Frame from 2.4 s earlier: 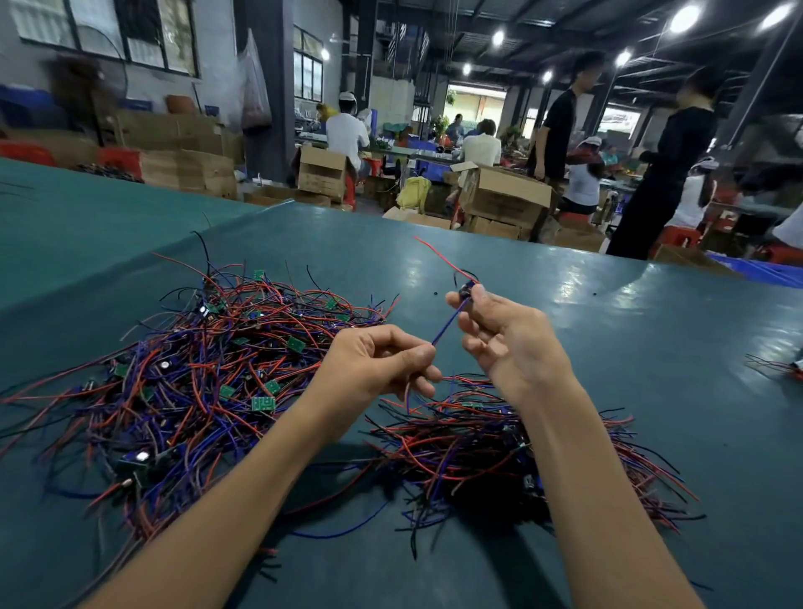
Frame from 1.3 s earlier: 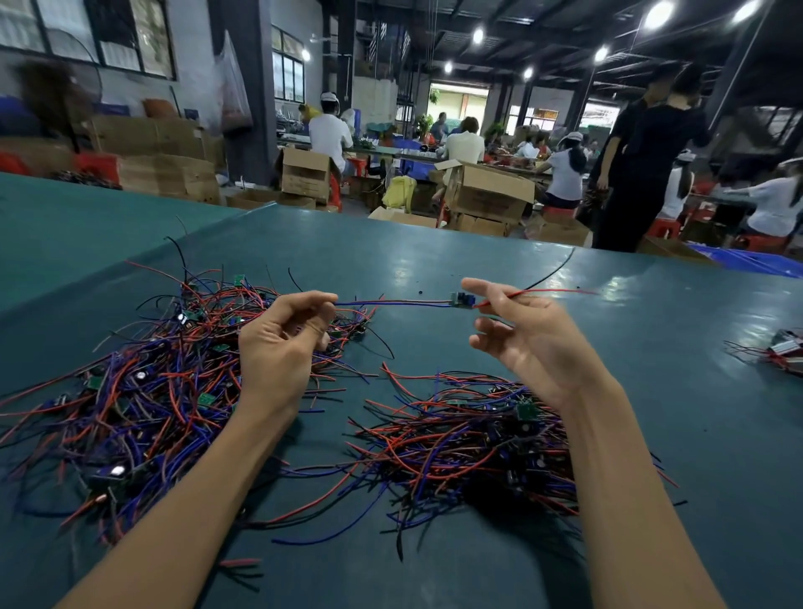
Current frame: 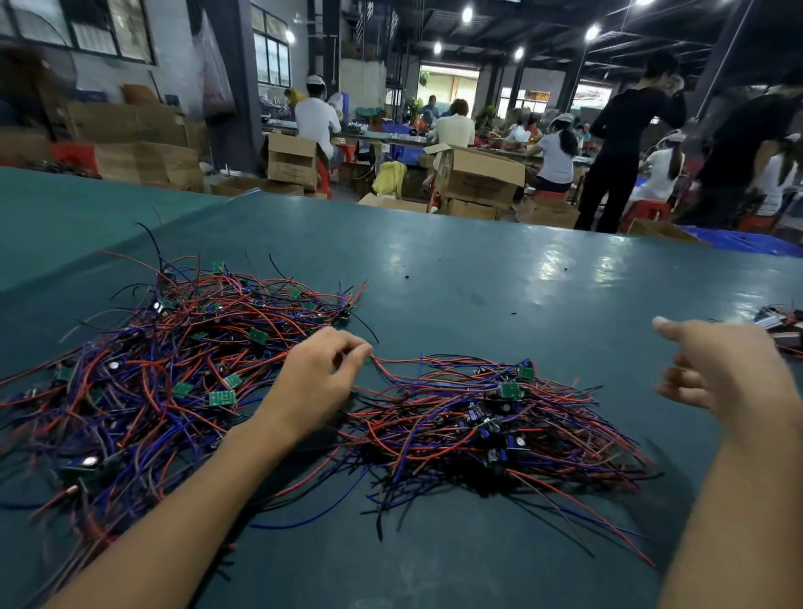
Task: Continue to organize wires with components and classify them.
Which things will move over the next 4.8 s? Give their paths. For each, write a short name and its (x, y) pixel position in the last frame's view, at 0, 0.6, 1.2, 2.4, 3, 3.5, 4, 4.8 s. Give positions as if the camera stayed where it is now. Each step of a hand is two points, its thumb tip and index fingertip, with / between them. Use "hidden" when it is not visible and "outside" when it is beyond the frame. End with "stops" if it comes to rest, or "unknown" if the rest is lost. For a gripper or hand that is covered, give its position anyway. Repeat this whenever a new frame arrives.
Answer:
small circuit board with wires: hidden hidden hidden (351, 300) (374, 303) (364, 303) (361, 311) (422, 286)
left hand: (364, 349)/(368, 350) (374, 359)/(370, 331) (301, 349)/(257, 324) (345, 312)/(338, 294) (372, 325)/(357, 300) (366, 313)/(361, 292) (355, 315)/(356, 298) (362, 315)/(367, 321)
right hand: (652, 322)/(667, 335) (576, 285)/(584, 298) (552, 283)/(556, 295) (492, 310)/(485, 329) (377, 288)/(368, 297) (381, 285)/(378, 296) (468, 257)/(466, 268) (414, 274)/(411, 293)

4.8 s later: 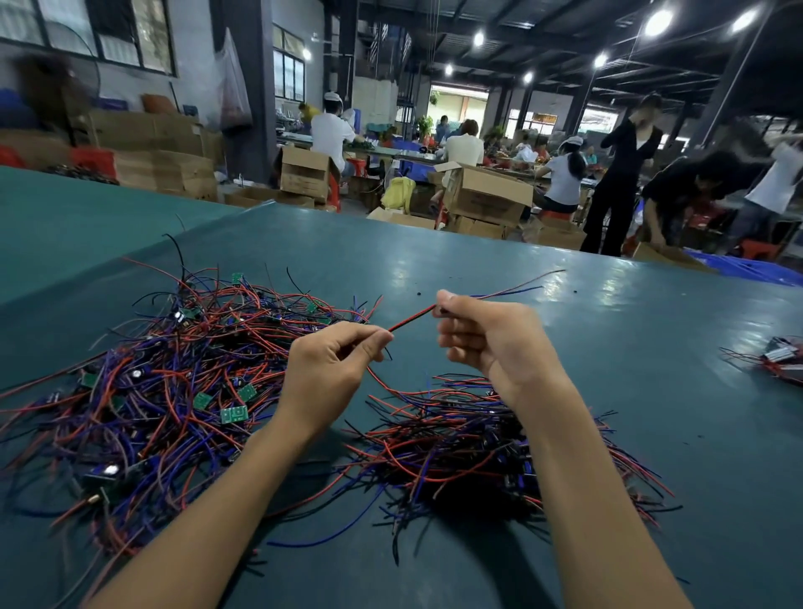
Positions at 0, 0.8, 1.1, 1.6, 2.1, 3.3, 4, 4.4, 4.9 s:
small circuit board with wires: (444, 308) (438, 294) (439, 293) (443, 305) (535, 406) hidden hidden hidden hidden
small circuit board with wires: hidden hidden hidden hidden hidden hidden (336, 334) (331, 339) (374, 337)
left hand: (383, 334)/(387, 340) (317, 299)/(302, 331) (316, 296)/(308, 323) (322, 297)/(320, 321) (435, 422)/(412, 432) (319, 357)/(348, 325) (333, 334)/(342, 308) (335, 342)/(344, 307) (375, 341)/(387, 335)
right hand: (437, 296)/(433, 315) (465, 289)/(463, 291) (466, 289)/(468, 287) (479, 285)/(472, 297) (624, 383)/(626, 389) (580, 284)/(585, 300) (391, 355)/(381, 325) (360, 354)/(340, 322) (379, 320)/(377, 336)

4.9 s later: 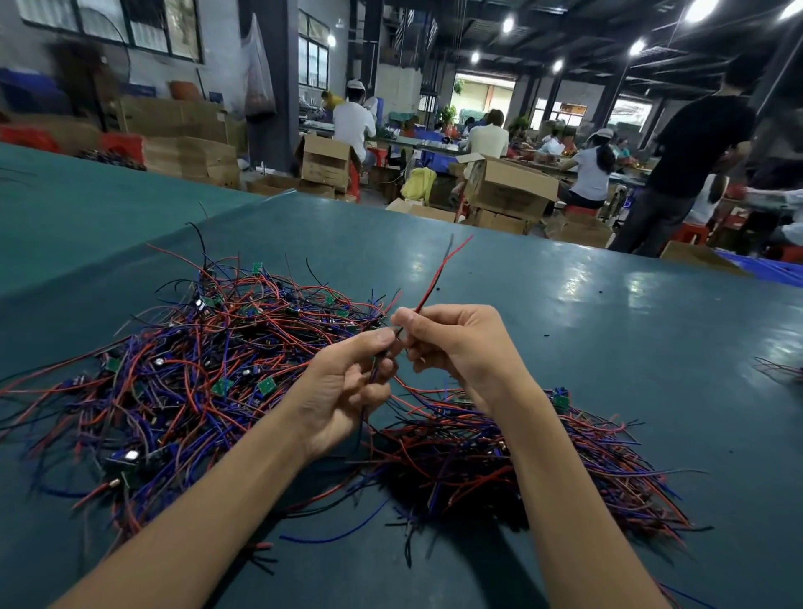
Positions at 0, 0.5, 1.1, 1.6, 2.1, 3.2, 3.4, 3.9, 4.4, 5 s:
small circuit board with wires: (394, 334) (419, 377) (398, 349) (361, 323) (315, 319) (414, 344) (416, 345) (432, 354) (528, 385) hidden
left hand: (394, 339)/(406, 332) (432, 370)/(441, 368) (403, 346)/(423, 338) (354, 309)/(380, 316) (317, 308)/(312, 309) (410, 365)/(404, 322) (398, 365)/(395, 355) (400, 367)/(403, 351) (429, 439)/(442, 436) (319, 352)/(308, 357)
right hand: (400, 317)/(396, 334) (502, 275)/(501, 293) (502, 265)/(488, 277) (354, 340)/(358, 365) (336, 418)/(346, 444) (414, 310)/(408, 332) (428, 314)/(417, 317) (480, 312)/(469, 324) (586, 339)/(595, 352) (624, 341)/(664, 381)

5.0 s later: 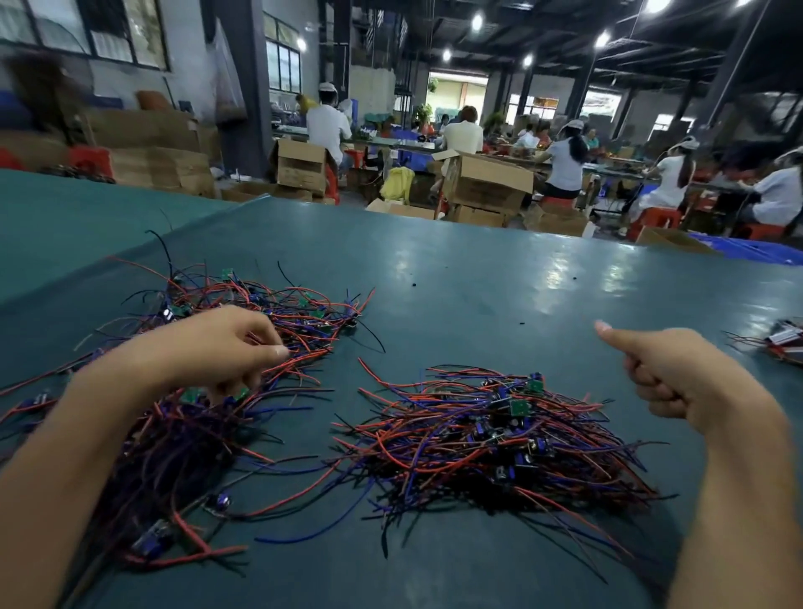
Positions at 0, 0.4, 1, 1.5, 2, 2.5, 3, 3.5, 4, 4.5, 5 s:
small circuit board with wires: hidden hidden (347, 307) (395, 362) (414, 394) (375, 347) (353, 335) (339, 329) (303, 325) (305, 311) (322, 318)
left hand: (289, 353)/(277, 359) (250, 392)/(226, 388) (357, 297)/(355, 291) (391, 353)/(416, 355) (409, 377)/(441, 386) (368, 338)/(394, 339) (345, 325)/(371, 327) (336, 324)/(357, 327) (303, 314)/(321, 315) (304, 298)/(333, 305) (307, 309)/(356, 307)
right hand: (586, 322)/(625, 358) (521, 277)/(561, 328) (518, 281)/(513, 321) (387, 346)/(390, 369) (455, 299)/(450, 320) (429, 293)/(419, 323) (344, 352)/(353, 377) (346, 369)/(350, 390) (337, 423)/(358, 444) (336, 375)/(377, 435) (379, 320)/(383, 356)

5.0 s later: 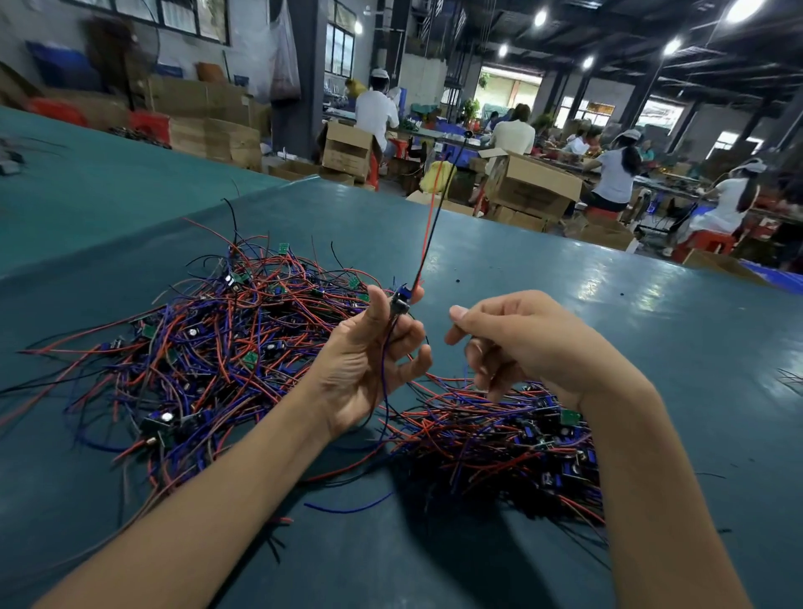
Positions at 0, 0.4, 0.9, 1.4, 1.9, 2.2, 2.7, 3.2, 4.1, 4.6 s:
small circuit board with wires: (401, 300) (424, 316) (520, 326) (573, 415) hidden hidden hidden hidden hidden hidden
small circuit board with wires: hidden hidden hidden hidden hidden hidden (376, 336) (384, 325) (410, 303) (406, 315)
left hand: (386, 289)/(426, 294) (439, 330)/(430, 297) (457, 367)/(455, 341) (469, 373)/(468, 368) (318, 365)/(310, 348) (353, 345)/(341, 349) (401, 335)/(391, 331) (362, 346)/(390, 310) (427, 315)/(411, 267) (414, 322)/(415, 295)
right hand: (448, 309)/(447, 345) (444, 274)/(429, 294) (581, 258)/(561, 270) (683, 357)/(711, 380) (608, 289)/(599, 305) (554, 290)/(546, 306) (464, 313)/(463, 323) (472, 287)/(461, 294) (505, 246)/(477, 250) (480, 272)/(468, 290)

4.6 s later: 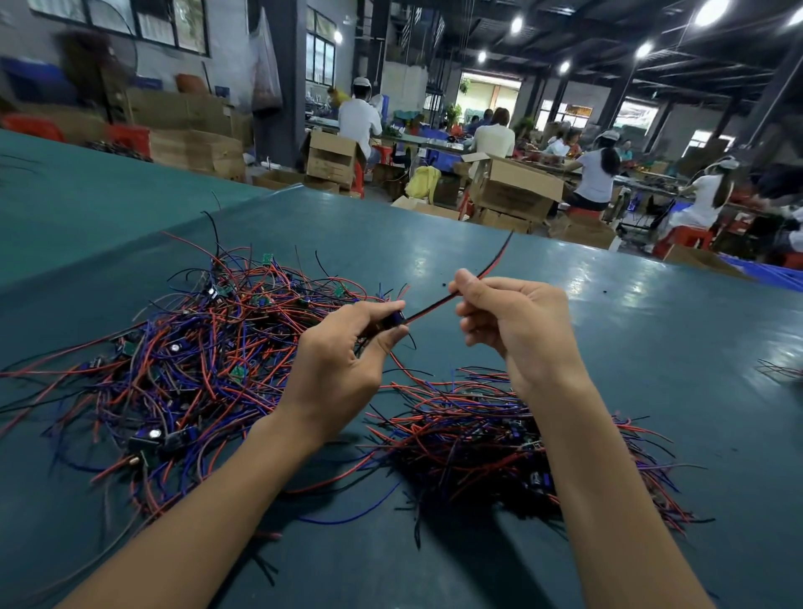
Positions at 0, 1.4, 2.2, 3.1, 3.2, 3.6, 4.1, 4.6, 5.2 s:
small circuit board with wires: (390, 321) (492, 288) (526, 327) (514, 334) (526, 342) (543, 394) hidden hidden hidden
left hand: (397, 329)/(397, 301) (404, 332)/(404, 323) (392, 344)/(400, 319) (382, 328)/(383, 302) (397, 342)/(399, 323) (412, 368)/(407, 376) (306, 359)/(297, 349) (353, 370)/(327, 379) (358, 320)/(366, 282)
right hand: (459, 276)/(449, 295) (495, 276)/(503, 293) (613, 314)/(592, 320) (609, 323)/(588, 326) (625, 327)/(604, 333) (614, 398)/(619, 403) (615, 360)/(644, 376) (603, 350)/(626, 367) (565, 323)/(562, 337)

